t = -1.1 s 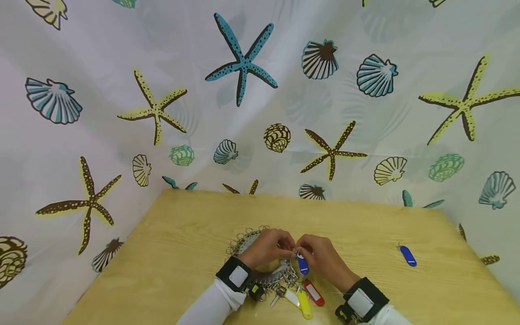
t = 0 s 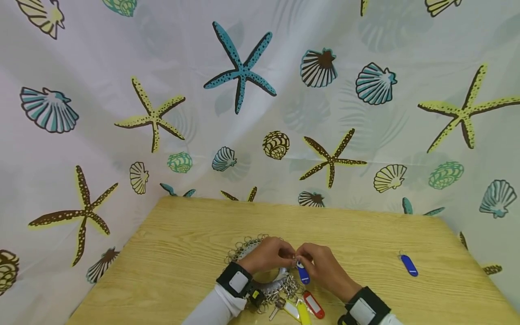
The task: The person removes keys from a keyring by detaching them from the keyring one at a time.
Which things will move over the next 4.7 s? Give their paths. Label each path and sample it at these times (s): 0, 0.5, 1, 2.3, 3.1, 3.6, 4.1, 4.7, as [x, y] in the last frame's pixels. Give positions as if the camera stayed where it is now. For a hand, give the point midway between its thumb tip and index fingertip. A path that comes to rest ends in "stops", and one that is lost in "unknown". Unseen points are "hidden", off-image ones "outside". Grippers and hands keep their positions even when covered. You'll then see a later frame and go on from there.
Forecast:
key with blue tag: [303, 273] [304, 271] [304, 272] [305, 274] [313, 270] [371, 255] [390, 262] [389, 258]
left hand: [297, 256] [298, 255] [296, 259] [297, 257] [300, 260] [307, 266] [310, 267] [302, 261]
right hand: [296, 253] [297, 251] [296, 253] [296, 253] [305, 250] [361, 237] [380, 243] [340, 257]

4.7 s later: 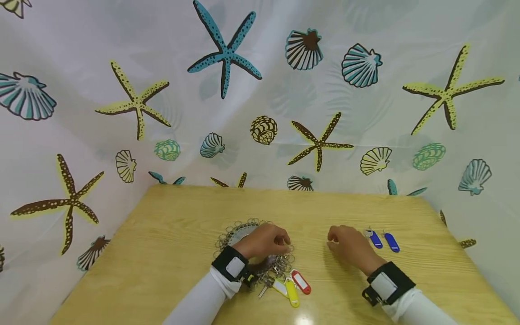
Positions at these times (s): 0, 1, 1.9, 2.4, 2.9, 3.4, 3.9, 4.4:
key with red tag: [301, 282] [297, 268] hidden hidden [294, 253] [294, 252] [297, 256] [298, 257]
right hand: [326, 239] [288, 252] [285, 244] stops

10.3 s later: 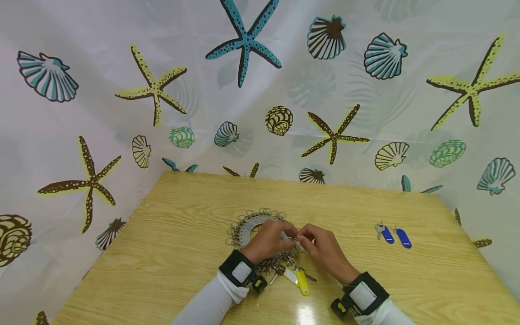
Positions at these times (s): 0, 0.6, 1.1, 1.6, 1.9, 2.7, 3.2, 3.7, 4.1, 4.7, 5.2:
key with red tag: [301, 246] [302, 247] [303, 247] [302, 247] [302, 247] [302, 246] [307, 247] [304, 247] [314, 238] [360, 231] [361, 233]
right hand: [298, 234] [298, 234] [300, 234] [298, 235] [299, 235] [299, 234] [299, 233] [298, 233] [310, 225] [358, 217] [358, 218]

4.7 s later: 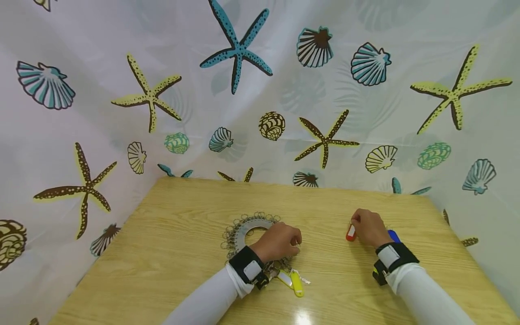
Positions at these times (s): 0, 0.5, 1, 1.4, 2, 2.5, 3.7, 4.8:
large metal keyring disc with clips: [258, 241] [257, 242] [260, 242] [258, 241] [259, 232] stops
key with yellow tag: [297, 283] [297, 283] [297, 283] [299, 282] [297, 258] [302, 246] [295, 240] [295, 240]
left hand: [299, 243] [297, 244] [277, 250] [272, 253] [276, 240] [285, 239] [290, 237] [290, 236]
right hand: [350, 218] [350, 220] [299, 249] [291, 261] [293, 241] [290, 231] stops

